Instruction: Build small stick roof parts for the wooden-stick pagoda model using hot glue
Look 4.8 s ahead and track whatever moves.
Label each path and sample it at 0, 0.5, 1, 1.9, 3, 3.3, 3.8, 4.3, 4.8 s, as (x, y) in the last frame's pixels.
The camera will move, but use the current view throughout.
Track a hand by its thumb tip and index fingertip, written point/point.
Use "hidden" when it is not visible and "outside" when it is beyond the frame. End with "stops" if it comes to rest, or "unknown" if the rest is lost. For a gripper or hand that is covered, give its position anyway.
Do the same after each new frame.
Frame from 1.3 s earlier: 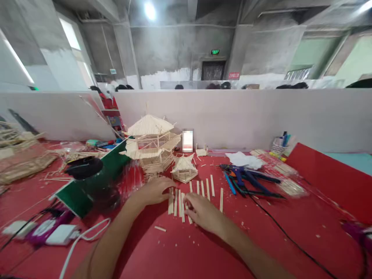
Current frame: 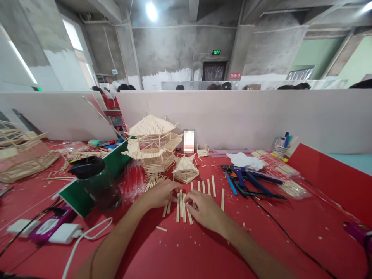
flat wooden stick strip: (166, 208) (166, 207) (169, 211) (171, 216) (181, 202) stops
left hand: (175, 200)/(185, 190) (167, 194)/(177, 191) (167, 195)/(177, 192) (173, 189)/(174, 193) (168, 207)/(172, 212) (167, 213)/(171, 219) (171, 209)/(172, 212) (154, 182)/(151, 185) (157, 175)/(156, 179)
right hand: (189, 204)/(186, 205) (189, 204)/(186, 205) (188, 202)/(186, 205) (191, 197)/(188, 199) (193, 196)/(191, 198) (193, 196)/(192, 198) (193, 195)/(192, 197) (194, 194)/(192, 196) (203, 183)/(200, 186)

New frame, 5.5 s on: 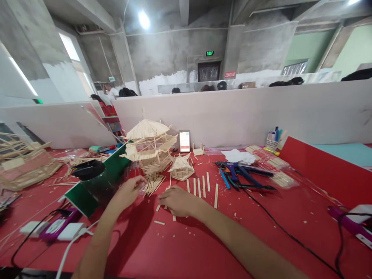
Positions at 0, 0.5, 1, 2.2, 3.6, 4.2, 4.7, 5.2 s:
flat wooden stick strip: (160, 202) (164, 202) (168, 201) (168, 201) (177, 181) (182, 183) (184, 187) (185, 189)
left hand: (145, 183)/(146, 185) (143, 179)/(152, 178) (163, 182)/(172, 181) (167, 184)/(170, 184) (180, 197)/(178, 166) (187, 202)/(180, 165) (186, 208)/(183, 168) (186, 210)/(185, 170)

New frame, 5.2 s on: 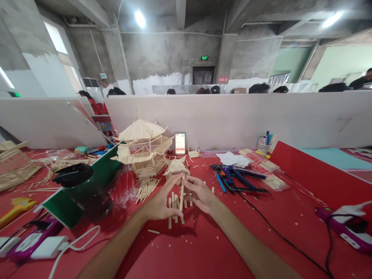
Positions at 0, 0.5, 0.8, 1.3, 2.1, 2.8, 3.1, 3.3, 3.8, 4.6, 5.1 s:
flat wooden stick strip: (182, 195) (182, 195) (182, 197) (180, 189) (183, 182) (189, 179) (189, 179) (188, 180) (188, 180) (185, 181) (190, 177)
left hand: (184, 218)/(182, 174) (184, 216)/(183, 175) (185, 217)/(183, 176) (185, 207)/(179, 170) (182, 196)/(181, 172) (177, 184)/(179, 186) (176, 185)/(177, 189) (177, 186)/(177, 189) (172, 184)/(173, 185) (176, 189)/(175, 194) (172, 185)/(170, 194)
right hand: (183, 181)/(183, 184) (184, 179)/(182, 181) (183, 179)/(182, 182) (179, 199)/(177, 186) (181, 187)/(180, 183) (184, 181)/(186, 179) (183, 183)/(186, 180) (182, 185)/(185, 182) (183, 184)/(185, 179) (181, 187)/(183, 181) (185, 181)/(186, 175)

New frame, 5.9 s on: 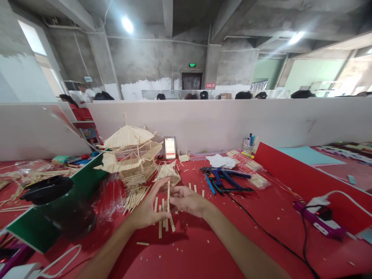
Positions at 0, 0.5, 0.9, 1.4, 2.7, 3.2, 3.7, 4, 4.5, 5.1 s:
blue hot glue gun: (214, 171) (213, 171) (213, 163) (209, 161) (188, 181) (187, 184) (187, 185) (187, 184) (186, 187) (186, 188)
flat wooden stick strip: (169, 197) (166, 191) (163, 188) (159, 187) (161, 189) stops
left hand: (171, 217)/(169, 179) (170, 205)/(166, 177) (166, 201)/(163, 174) (153, 200)/(160, 172) (155, 204)/(163, 174) (157, 203)/(164, 174) stops
right hand: (169, 201)/(164, 195) (214, 177)/(218, 173) (216, 170)/(217, 167) (204, 172)/(207, 172) (187, 184)/(193, 194) (185, 187)/(194, 197) (185, 190)/(191, 198) (186, 188)/(188, 194) (185, 191)/(190, 198) (185, 193)/(190, 197)

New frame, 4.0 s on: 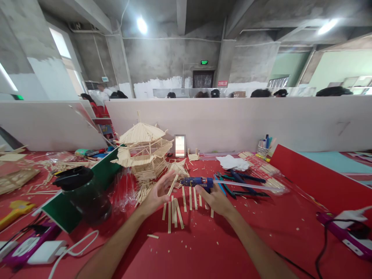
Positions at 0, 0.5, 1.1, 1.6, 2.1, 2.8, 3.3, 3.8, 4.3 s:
blue hot glue gun: (198, 182) (197, 185) (197, 186) (197, 183) (198, 180) (206, 177) (200, 196) (222, 161) (220, 171)
left hand: (169, 197)/(176, 172) (169, 197)/(175, 171) (168, 196)/(175, 172) (169, 195)/(175, 172) (165, 189)/(174, 171) (166, 191)/(172, 169) (167, 192)/(172, 168) (175, 199)/(175, 171) (172, 198)/(174, 170)
right hand: (196, 186)/(198, 192) (195, 189)/(200, 196) (195, 191)/(200, 195) (195, 187)/(200, 195) (197, 183)/(201, 192) (207, 184)/(211, 187) (203, 207)/(202, 201) (225, 171)/(225, 170) (220, 174)/(224, 169)

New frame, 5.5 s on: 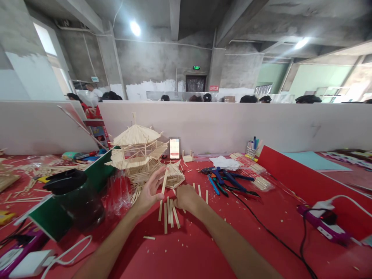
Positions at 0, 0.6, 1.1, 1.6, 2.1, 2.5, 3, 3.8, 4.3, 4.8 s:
flat wooden stick strip: (164, 182) (170, 185) (174, 189) (177, 194) (179, 195) (179, 195) (181, 185) stops
flat wooden stick strip: (175, 193) (188, 179) (188, 182) (183, 190) (182, 193) (180, 192) (183, 183) stops
left hand: (163, 195)/(165, 168) (171, 202)/(169, 171) (178, 204)/(172, 172) (179, 212)/(177, 177) (182, 214)/(180, 178) (181, 212)/(179, 178) (183, 201)/(181, 179) (175, 189)/(180, 186) (176, 189)/(179, 187) (173, 189)/(177, 186)
right hand: (175, 201)/(178, 196) (187, 184)/(187, 180) (184, 181)/(182, 178) (178, 192)/(175, 185) (176, 196)/(173, 189) (176, 194)/(173, 188) (180, 186)/(179, 181) (184, 187)/(185, 184) (183, 185)/(185, 183) (188, 183)/(188, 181)

